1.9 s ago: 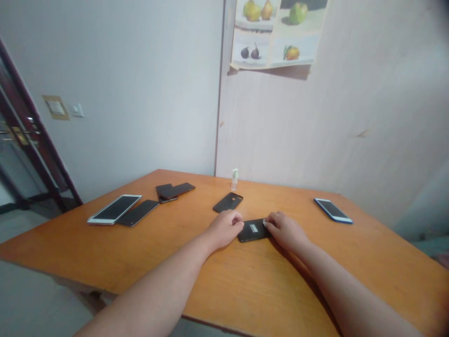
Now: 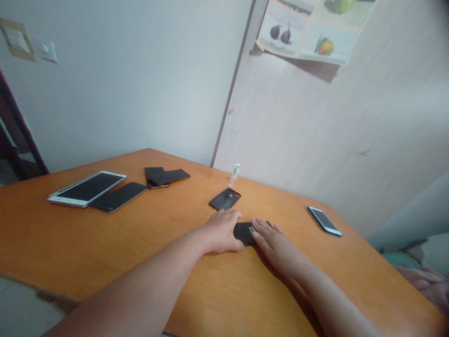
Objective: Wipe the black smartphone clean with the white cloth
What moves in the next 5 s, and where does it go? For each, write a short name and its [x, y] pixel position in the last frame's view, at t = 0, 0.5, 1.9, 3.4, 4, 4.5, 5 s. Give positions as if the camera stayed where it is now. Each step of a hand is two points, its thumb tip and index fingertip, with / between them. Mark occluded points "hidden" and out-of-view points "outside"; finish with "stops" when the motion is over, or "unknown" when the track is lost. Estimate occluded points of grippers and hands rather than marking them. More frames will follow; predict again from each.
black smartphone with white sticker: [249, 233] [250, 233] [253, 233] [252, 233] [253, 230] [255, 230] [257, 229]
small white cloth: [252, 230] [251, 227] [266, 230] [257, 237] [250, 238] hidden hidden
left hand: [243, 248]/[243, 224] [244, 246]/[244, 208] [245, 247]/[243, 226] stops
right hand: [255, 237]/[251, 224] [251, 232]/[245, 221] [261, 238]/[262, 224] [263, 238]/[259, 239] [259, 240]/[255, 241] [254, 241]/[247, 230] [252, 241]/[246, 226]

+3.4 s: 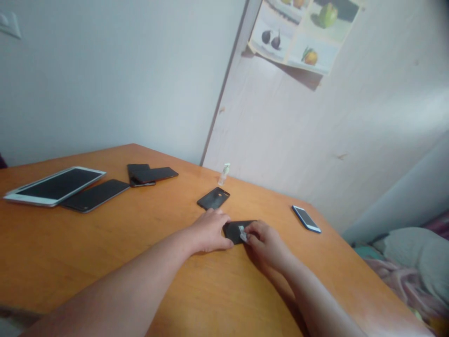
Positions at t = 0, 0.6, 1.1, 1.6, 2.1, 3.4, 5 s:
small white cloth: [244, 236] [237, 236] hidden hidden hidden [234, 228] [244, 229]
left hand: [233, 246]/[232, 226] [233, 246]/[232, 227] [233, 245]/[232, 227] [233, 244]/[231, 224] [230, 242]/[230, 207] [229, 241]/[230, 212] [226, 240]/[231, 221]
right hand: [250, 237]/[246, 237] [246, 238]/[242, 239] [242, 239]/[234, 229] [239, 239]/[234, 225] [235, 233]/[229, 220] [239, 241]/[231, 227] [252, 242]/[244, 241]

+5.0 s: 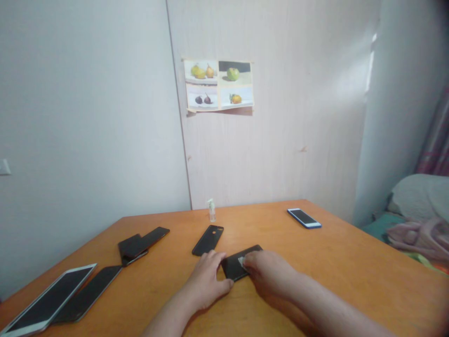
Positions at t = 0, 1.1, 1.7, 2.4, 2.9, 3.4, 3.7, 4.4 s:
black smartphone with white sticker: [241, 263] [241, 261] [240, 258] [239, 255] [238, 257] [238, 257] [238, 258] [244, 254]
small white cloth: [243, 262] [256, 261] [257, 261] [257, 251] [252, 249] [248, 244] [246, 243] hidden
left hand: [229, 284]/[229, 259] [231, 284]/[230, 264] [232, 280]/[230, 263] [234, 274]/[229, 261] stops
right hand: [254, 273]/[249, 275] [263, 262]/[258, 261] [261, 258]/[260, 257] [258, 250]/[260, 253] [254, 248]/[251, 250] [247, 257]/[242, 251] [245, 255]/[240, 246] [234, 270]/[226, 257]

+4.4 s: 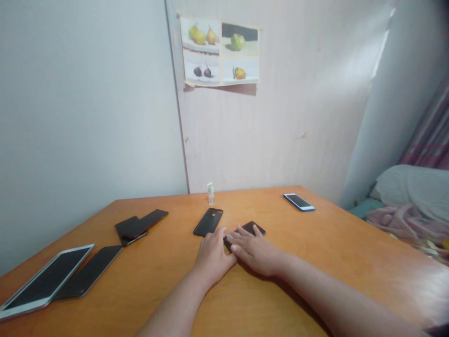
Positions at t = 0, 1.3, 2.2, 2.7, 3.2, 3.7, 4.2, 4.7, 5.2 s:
black smartphone with white sticker: [244, 233] [242, 239] [242, 239] [241, 240] [241, 241] [241, 241] [244, 243] [238, 247] [240, 247]
left hand: [234, 253]/[227, 231] [237, 255]/[227, 229] [236, 254]/[231, 235] [237, 254]/[231, 235] [237, 255]/[231, 235] [237, 255]/[231, 235] [229, 258]/[230, 238] [219, 253]/[224, 237] [243, 258]/[236, 237]
right hand: [236, 247]/[227, 237] [247, 249]/[249, 230] [249, 245]/[251, 231] [249, 242]/[250, 231] [250, 234]/[250, 225] [250, 232]/[248, 224] [256, 223]/[252, 219] [260, 256]/[246, 230] [253, 262]/[242, 233]

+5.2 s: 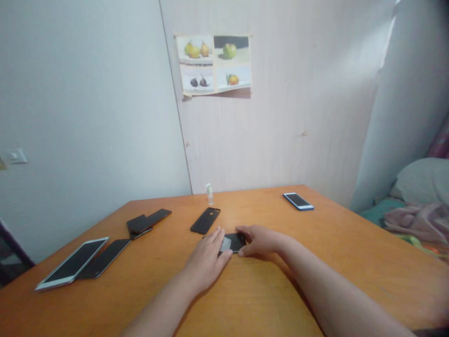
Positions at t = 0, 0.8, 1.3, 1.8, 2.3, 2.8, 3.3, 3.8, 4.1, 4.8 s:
small white cloth: [225, 244] [219, 243] [221, 243] [232, 241] [242, 243] [246, 242] [244, 242] [220, 243] [221, 243] [217, 250]
left hand: [231, 253]/[227, 234] [223, 262]/[218, 239] [226, 264]/[218, 238] [239, 266]/[231, 237] [248, 273]/[240, 239] [255, 275]/[247, 239] [252, 272]/[242, 239] [225, 268]/[219, 237] [226, 271]/[219, 239] [222, 284]/[217, 247]
right hand: [241, 257]/[235, 231] [241, 258]/[239, 243] stops

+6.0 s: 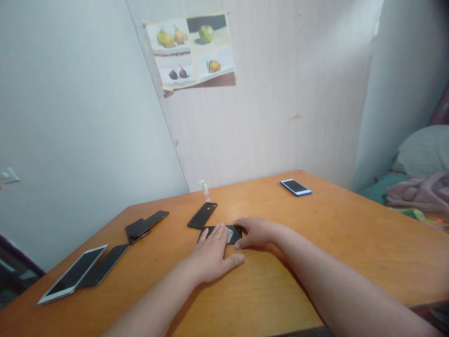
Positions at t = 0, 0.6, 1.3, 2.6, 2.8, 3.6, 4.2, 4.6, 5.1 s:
black smartphone with white sticker: [221, 234] [220, 233] [225, 233] [220, 234] [220, 235] [231, 234] [227, 234] [225, 233] [224, 230]
small white cloth: [228, 234] [235, 230] [218, 233] [238, 239] [231, 243] [226, 239] stops
left hand: [241, 259]/[232, 230] [247, 250]/[237, 224] [228, 252]/[220, 229] [255, 270]/[243, 233] [245, 277]/[237, 237] [233, 244]/[229, 242] [216, 230]/[217, 227] [223, 237]/[222, 237] [221, 231]/[224, 228]
right hand: [237, 251]/[235, 231] [238, 249]/[238, 230] [239, 249]/[241, 226] [241, 248]/[240, 230] [240, 249]/[240, 231] [244, 246]/[240, 229] [239, 222]/[235, 221] [223, 240]/[224, 231] [234, 233]/[231, 233]

